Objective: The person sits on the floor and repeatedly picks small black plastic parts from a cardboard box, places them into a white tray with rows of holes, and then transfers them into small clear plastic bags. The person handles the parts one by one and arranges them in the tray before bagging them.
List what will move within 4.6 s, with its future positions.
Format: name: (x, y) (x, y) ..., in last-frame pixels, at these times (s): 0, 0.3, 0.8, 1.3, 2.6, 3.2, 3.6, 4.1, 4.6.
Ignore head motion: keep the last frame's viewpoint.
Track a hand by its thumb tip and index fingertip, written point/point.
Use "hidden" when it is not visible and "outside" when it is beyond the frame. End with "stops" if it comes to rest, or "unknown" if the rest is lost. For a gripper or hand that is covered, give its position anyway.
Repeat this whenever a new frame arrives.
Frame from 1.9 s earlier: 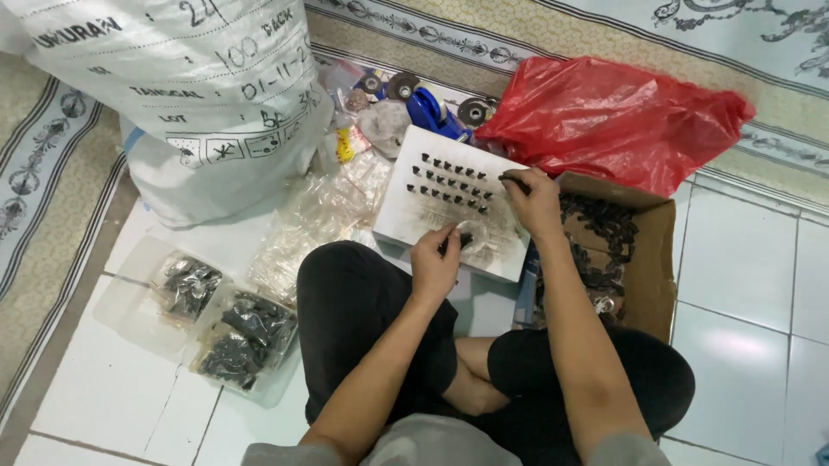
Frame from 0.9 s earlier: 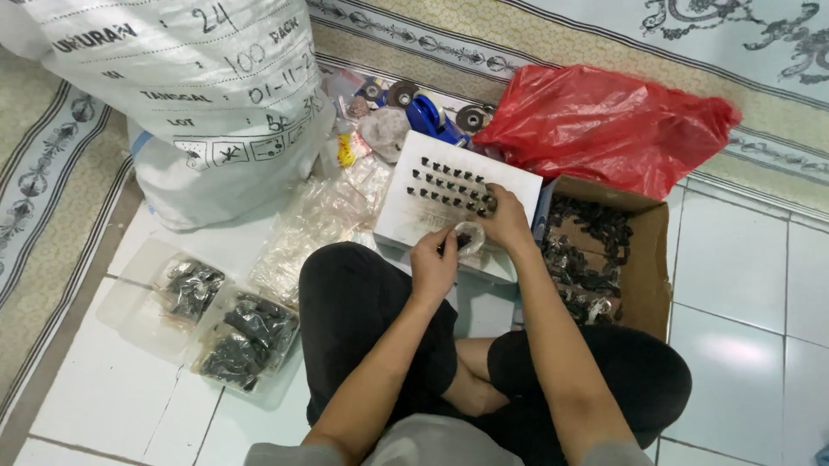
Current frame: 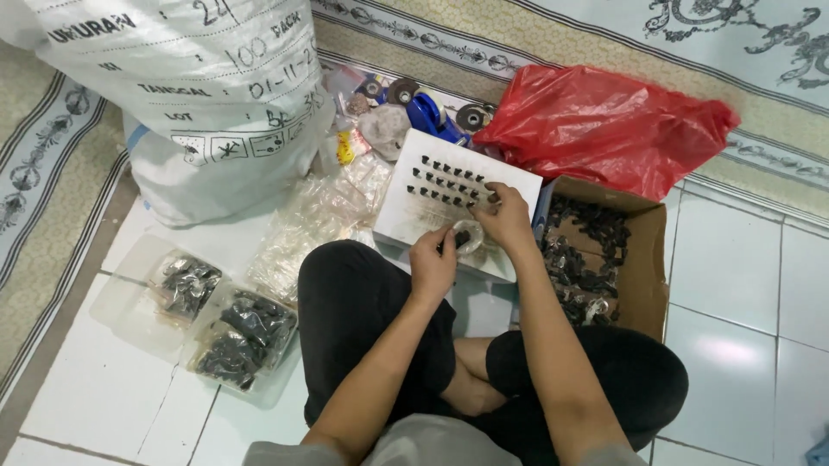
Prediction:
small black plastic part: (483, 210) (478, 197) (487, 182) (469, 237) hidden hidden hidden hidden hidden
small black plastic part: (492, 198) (480, 196) (488, 183) (471, 238) hidden hidden hidden hidden hidden
small black plastic part: (479, 179) (479, 179) (481, 178) (466, 235) hidden hidden hidden hidden hidden
small black plastic part: (468, 175) (468, 175) (468, 175) (468, 175) (469, 173) (465, 227) hidden hidden hidden
right hand: (475, 209)/(487, 186) (469, 202)/(473, 187) (482, 183)/(479, 172) (461, 240)/(455, 228) (471, 183)/(474, 169) (455, 234)/(453, 222) (466, 212)/(463, 199) (452, 192)/(456, 174) (449, 190)/(452, 178)

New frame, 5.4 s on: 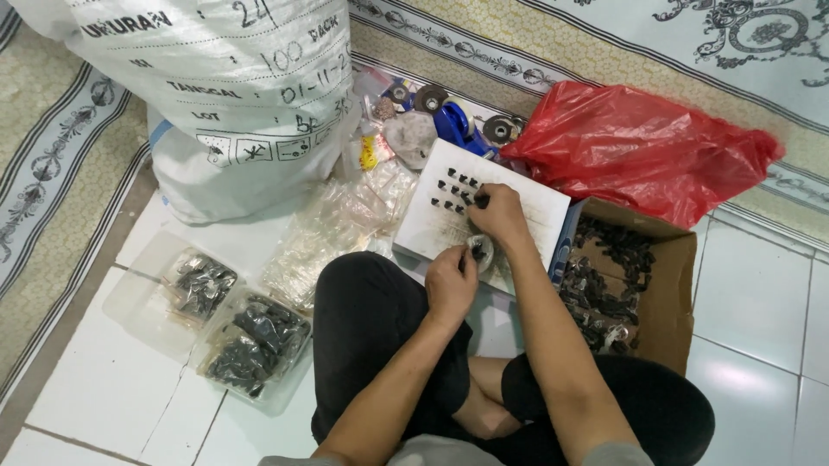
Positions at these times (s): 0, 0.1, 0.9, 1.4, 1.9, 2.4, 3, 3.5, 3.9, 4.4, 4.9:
small clear plastic bag: (479, 251) (480, 252) (474, 252) (483, 258) (474, 255) (477, 251) (468, 251) stops
small black plastic part: (483, 188) (483, 188) (483, 188) (483, 188) (483, 188) (481, 184) (477, 247) hidden hidden hidden hidden
small black plastic part: (473, 183) (473, 183) (473, 183) (473, 183) (473, 183) (474, 182) (475, 246) hidden hidden hidden hidden
small black plastic part: (459, 208) (459, 208) (459, 208) (459, 208) (459, 208) (459, 208) (459, 208) (459, 208) (456, 207) (470, 246) hidden
small black plastic part: (448, 205) (448, 205) (448, 205) (448, 205) (448, 205) (448, 205) (448, 205) (448, 205) (448, 204) (462, 246) hidden
small black plastic part: (481, 201) (480, 201) (485, 249) hidden hidden hidden hidden hidden hidden hidden hidden
left hand: (468, 254)/(468, 249) (469, 254)/(470, 249) (463, 249)/(466, 246) (477, 256)/(478, 252) (457, 255)/(459, 245) (461, 251)/(460, 242) (457, 239)/(460, 235) (451, 244)/(454, 241) stops
right hand: (474, 208)/(477, 197) (471, 209)/(475, 197) (474, 259)/(473, 238) (481, 259)/(491, 252) (495, 247)/(503, 226) (474, 188)/(472, 176) (474, 252)/(467, 242) (481, 221)/(481, 211) (455, 212)/(443, 201) (465, 251)/(459, 244) (469, 206)/(467, 190)

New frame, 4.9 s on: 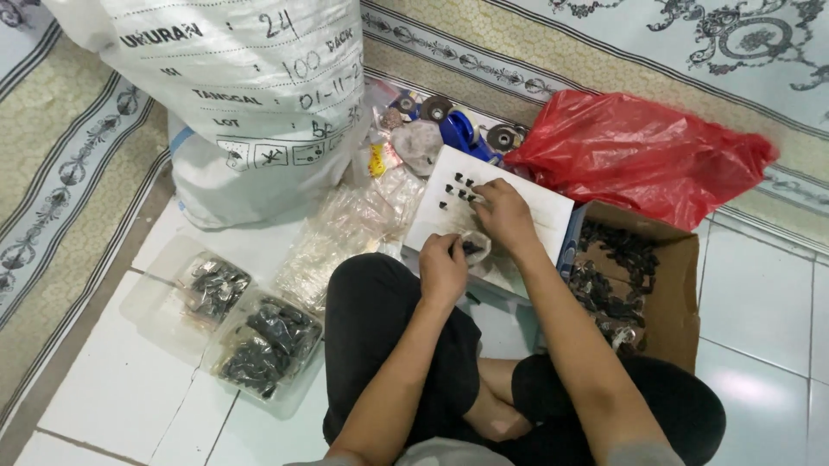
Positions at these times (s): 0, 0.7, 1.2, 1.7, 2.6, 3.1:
small black plastic part: (469, 183) (469, 183) (469, 183) (496, 198) (479, 239) hidden
small black plastic part: (459, 177) (459, 177) (459, 177) (474, 193) (471, 236) hidden
small black plastic part: (471, 198) (476, 243) hidden hidden hidden hidden
small black plastic part: (462, 194) (468, 243) hidden hidden hidden hidden
right hand: (475, 207)/(473, 192) (473, 246)/(466, 237) (474, 190)/(476, 175) (473, 201)/(471, 187) (472, 244)/(470, 233) (451, 201)/(452, 176)

